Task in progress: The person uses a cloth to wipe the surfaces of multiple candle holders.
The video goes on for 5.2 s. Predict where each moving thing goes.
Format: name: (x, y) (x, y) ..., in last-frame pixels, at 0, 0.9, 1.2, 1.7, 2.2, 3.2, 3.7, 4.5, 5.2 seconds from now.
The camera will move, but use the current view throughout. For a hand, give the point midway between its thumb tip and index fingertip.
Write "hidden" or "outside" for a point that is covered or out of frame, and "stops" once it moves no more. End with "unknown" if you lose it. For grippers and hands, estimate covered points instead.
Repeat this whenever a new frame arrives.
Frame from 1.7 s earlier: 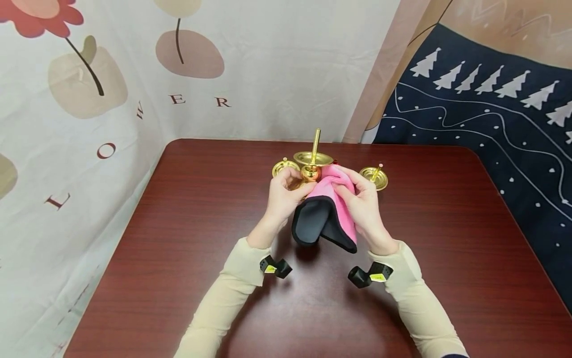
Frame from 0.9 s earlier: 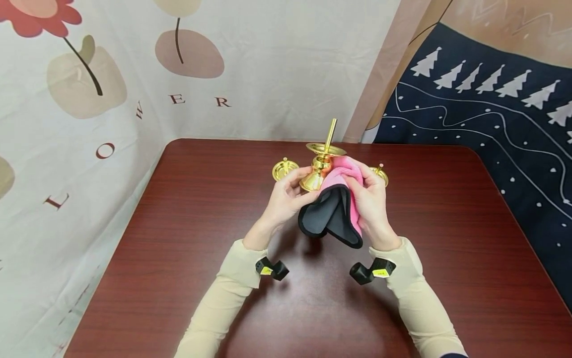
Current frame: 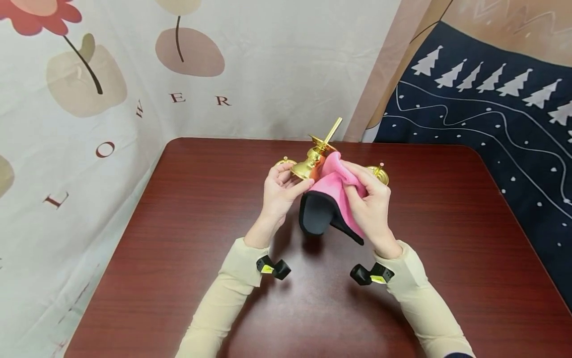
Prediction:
gold candle holder: (316, 156) (315, 152) (313, 148) (312, 149) (308, 145) (310, 148) (312, 149) (316, 153) (320, 153)
left hand: (295, 174) (292, 168) (292, 164) (290, 164) (285, 162) (289, 164) (292, 167) (298, 172) (299, 173)
right hand: (334, 171) (330, 163) (316, 170) (328, 162) (310, 176) (323, 162) (310, 164) (311, 161) (306, 167)

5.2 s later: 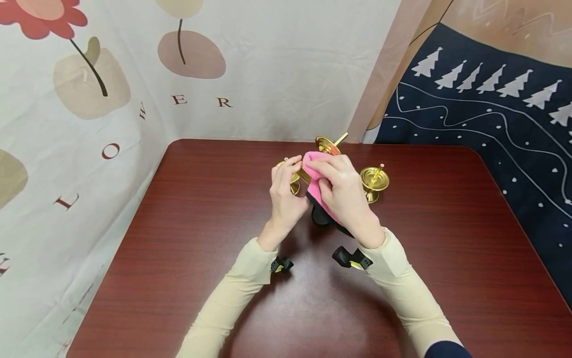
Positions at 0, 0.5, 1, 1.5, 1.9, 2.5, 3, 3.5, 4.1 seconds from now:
gold candle holder: (320, 153) (310, 154) (307, 149) (313, 151) (305, 150) (312, 152) (303, 153) (281, 160) (263, 163)
left hand: (299, 173) (292, 169) (284, 166) (289, 167) (282, 165) (289, 167) (286, 167) (273, 175) (262, 175)
right hand: (306, 168) (326, 162) (315, 180) (326, 161) (314, 180) (321, 163) (319, 178) (338, 175) (349, 176)

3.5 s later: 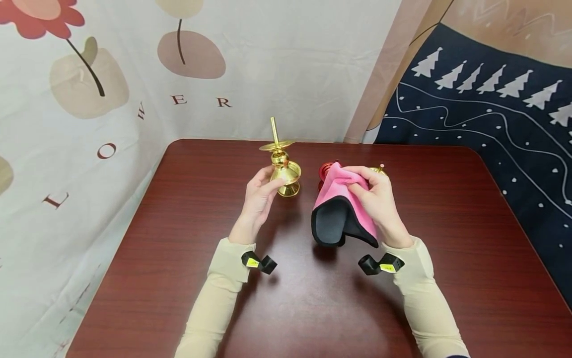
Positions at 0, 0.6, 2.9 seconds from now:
gold candle holder: (281, 160) (263, 163) (240, 180)
left hand: (273, 175) (261, 175) (236, 185)
right hand: (338, 175) (349, 176) (453, 219)

